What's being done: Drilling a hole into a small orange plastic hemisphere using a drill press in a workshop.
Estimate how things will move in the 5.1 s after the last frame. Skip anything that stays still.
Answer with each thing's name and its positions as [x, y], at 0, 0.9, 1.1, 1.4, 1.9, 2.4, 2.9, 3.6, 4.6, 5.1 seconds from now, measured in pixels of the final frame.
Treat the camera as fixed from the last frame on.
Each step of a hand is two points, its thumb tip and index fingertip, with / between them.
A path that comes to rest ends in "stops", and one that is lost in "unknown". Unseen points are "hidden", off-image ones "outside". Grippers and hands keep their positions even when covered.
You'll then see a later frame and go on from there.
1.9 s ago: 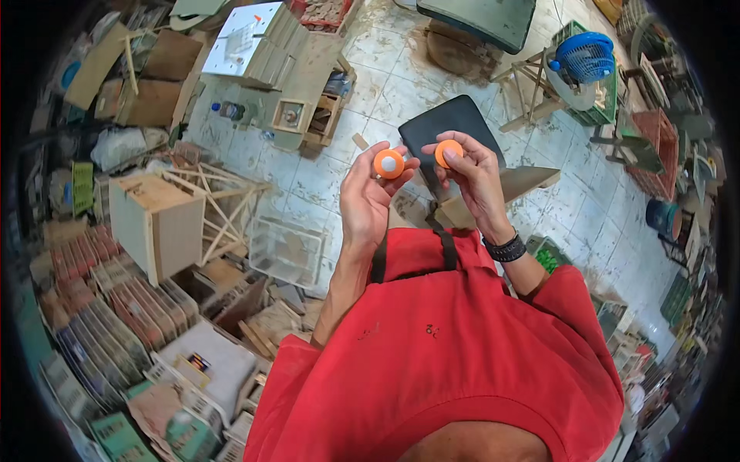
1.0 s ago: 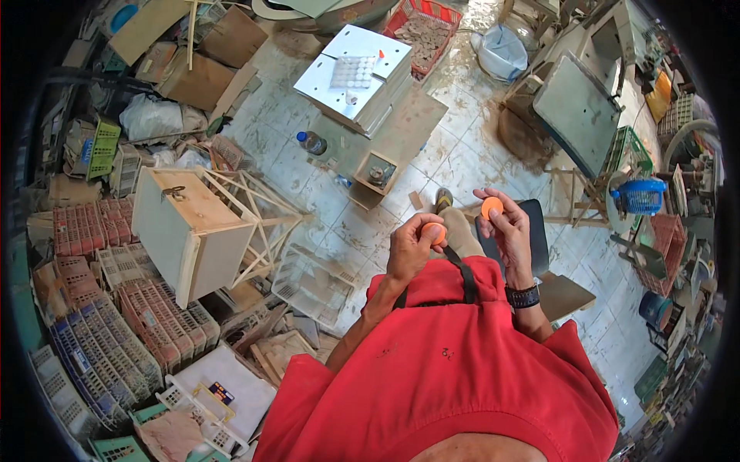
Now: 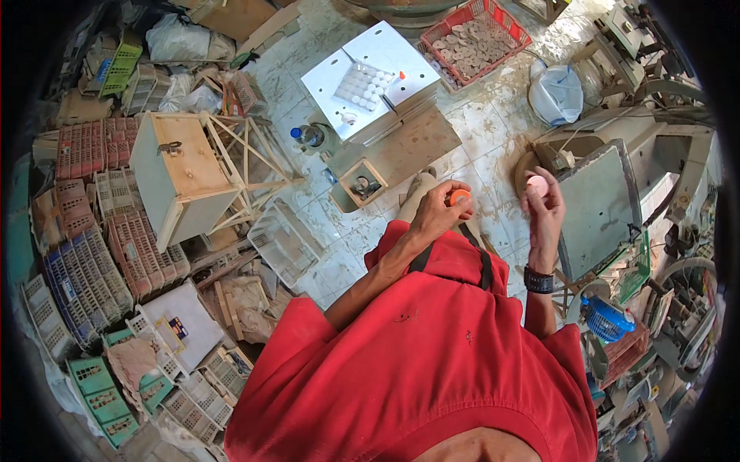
orange plastic hemisphere with white pad: [459, 199] [325, 67] stops
orange plastic hemisphere: [536, 186] [394, 57] stops
clear bag of white round pads: [364, 87] [364, 87] [364, 87] [367, 86] [368, 90] [352, 65] [396, 43] [372, 42] [366, 36] [371, 35]
left hand: [469, 200]/[468, 191] [341, 86]/[335, 79] [343, 81]/[334, 72] [369, 88]/[349, 64] [366, 91]/[354, 87] [348, 62]/[344, 56] [346, 53]/[382, 34] [316, 64]/[354, 38] [310, 59]/[376, 18] [326, 51]/[340, 23]
right hand: [531, 185]/[536, 168] [405, 68]/[390, 54] [408, 69]/[388, 49] [477, 121]/[475, 96] [518, 191]/[520, 182] [488, 120]/[482, 108] [438, 45]/[431, 28] [414, 60]/[409, 24] [395, 88]/[390, 41] [409, 60]/[395, 43]

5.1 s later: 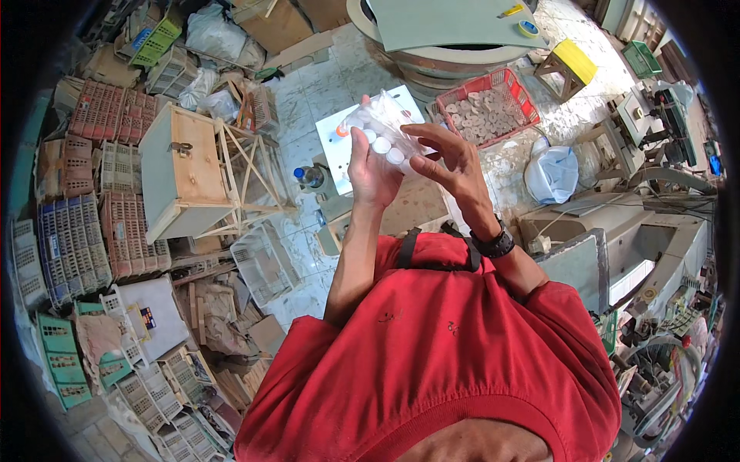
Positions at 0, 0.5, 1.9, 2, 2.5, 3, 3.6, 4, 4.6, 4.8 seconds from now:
clear bag of white round pads: [385, 131] [388, 129] [395, 159] [402, 164] [406, 154] [405, 147] [419, 148] [418, 146] [400, 146] [398, 143]
left hand: [345, 128]/[364, 97] [358, 129]/[380, 106] [341, 137]/[375, 112] [349, 142]/[389, 121] [344, 144]/[386, 119] [338, 143]/[378, 112] [363, 133]/[393, 113] [365, 132]/[398, 110] [345, 129]/[385, 109] [344, 125]/[390, 106]
right hand: [412, 161]/[406, 135] [427, 165]/[402, 140] [428, 200]/[417, 187] [434, 191]/[427, 179] [435, 179]/[425, 169] [439, 171]/[434, 156] [426, 181]/[390, 149] [428, 172]/[406, 133] [427, 179]/[420, 162] [423, 179]/[416, 164]

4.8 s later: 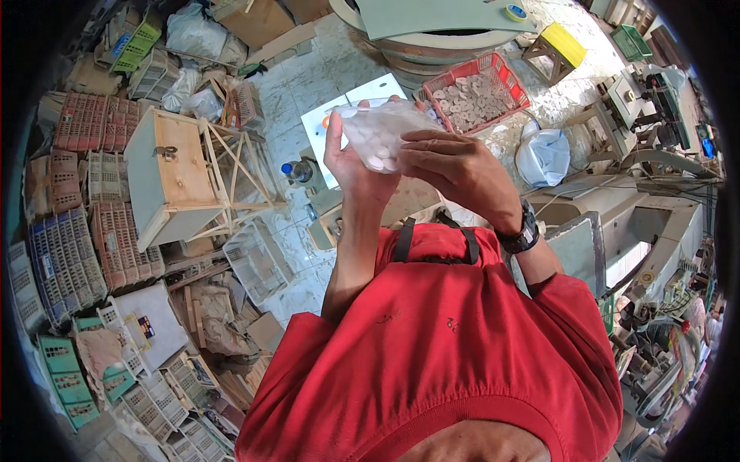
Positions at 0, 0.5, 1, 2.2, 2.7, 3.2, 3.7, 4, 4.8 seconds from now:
clear bag of white round pads: [386, 135] [390, 122] [397, 112] [400, 145] [413, 193] [416, 223] [419, 240] [417, 236] [416, 231]
left hand: [328, 119]/[376, 97] [343, 110]/[381, 100] [383, 124]/[375, 114] [406, 157]/[367, 113] [400, 194]/[399, 133] [417, 210]/[420, 178] [425, 229]/[431, 201] [420, 221]/[427, 194] [418, 211]/[403, 204]
right hand: [415, 172]/[406, 157] [428, 136]/[419, 117] [449, 122]/[441, 95] [439, 135]/[427, 122] [426, 169]/[424, 145] [439, 200]/[435, 179] [451, 216]/[449, 201] [447, 219]/[437, 200] [445, 214]/[441, 198]

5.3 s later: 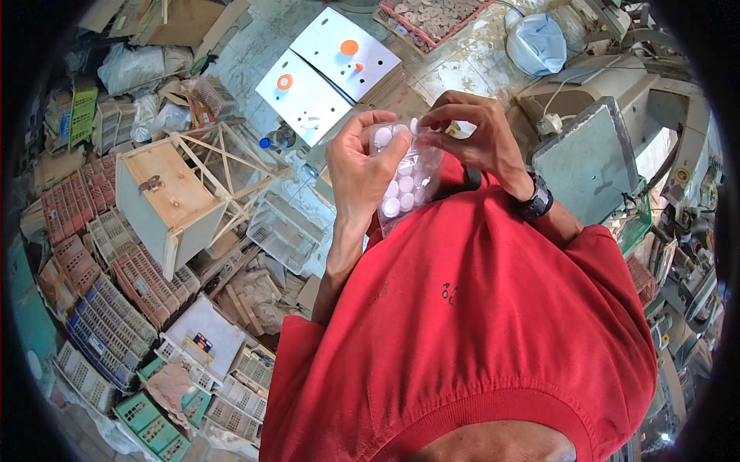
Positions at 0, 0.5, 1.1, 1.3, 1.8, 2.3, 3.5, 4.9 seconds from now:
left hand: [406, 131]/[392, 120] [413, 139]/[394, 115] [410, 135]/[389, 112] [410, 135]/[387, 114] [398, 131]/[390, 120] [402, 134]/[392, 121] [398, 151]/[398, 147] [382, 137]/[390, 138]
right hand: [425, 138]/[426, 122] [424, 137]/[426, 122] [431, 133]/[425, 120] [427, 133]/[424, 120] [425, 136]/[422, 111] [423, 129]/[415, 118] [435, 163]/[421, 153] [408, 138]/[404, 125]

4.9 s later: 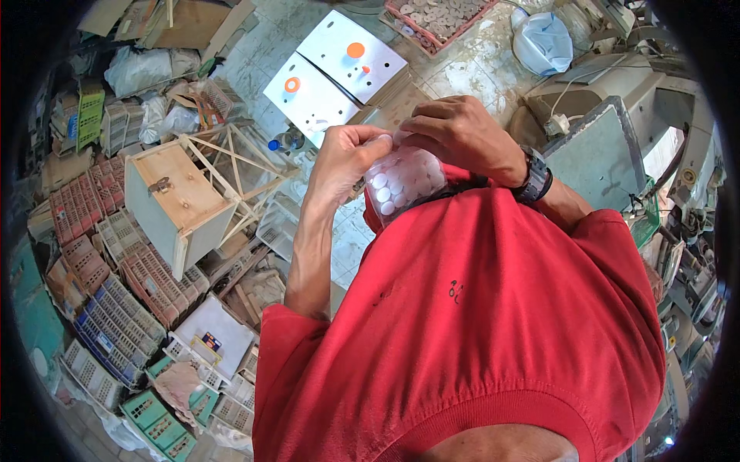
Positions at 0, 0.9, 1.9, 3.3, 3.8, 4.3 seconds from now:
left hand: [388, 141]/[397, 141] [392, 135]/[403, 135] [385, 166]/[404, 149] [397, 156]/[409, 162] [393, 158]/[404, 166] [384, 153]/[403, 144]
right hand: [414, 142]/[410, 128] [415, 141]/[410, 127] [420, 150]/[379, 146] [407, 152]/[394, 138] [407, 148]/[397, 138] [413, 105]/[406, 112]

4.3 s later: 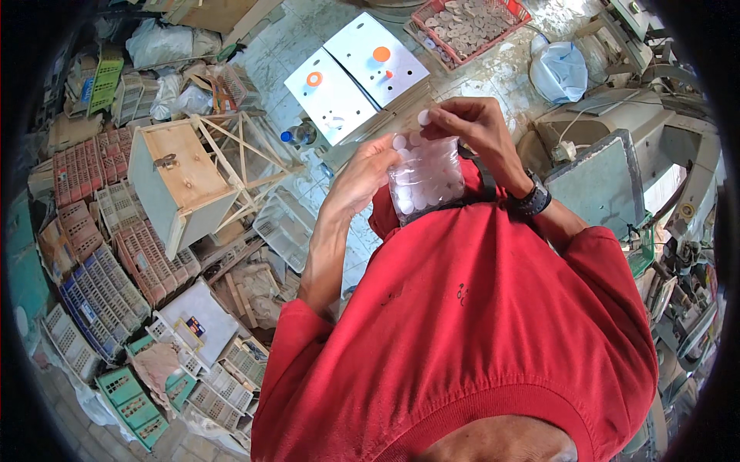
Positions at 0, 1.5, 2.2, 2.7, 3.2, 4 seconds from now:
clear bag of white round pads: [424, 176] [355, 82] [342, 82] stops
single white round pad: [424, 118] [478, 104] [469, 110] [478, 116] [476, 105] [476, 104]
small orange cap: [388, 74] [388, 74] [388, 74] [394, 73] [321, 125] [333, 124]
left hand: [402, 155]/[421, 148] [344, 70]/[336, 62] [397, 117]/[393, 110] [404, 76]/[397, 73] [329, 123]/[324, 122] [340, 122]/[335, 121]
right hand: [436, 112]/[428, 118] [475, 100]/[471, 106] [467, 106]/[462, 107] [476, 111]/[473, 114] [475, 101]/[471, 104] [474, 100]/[470, 105]

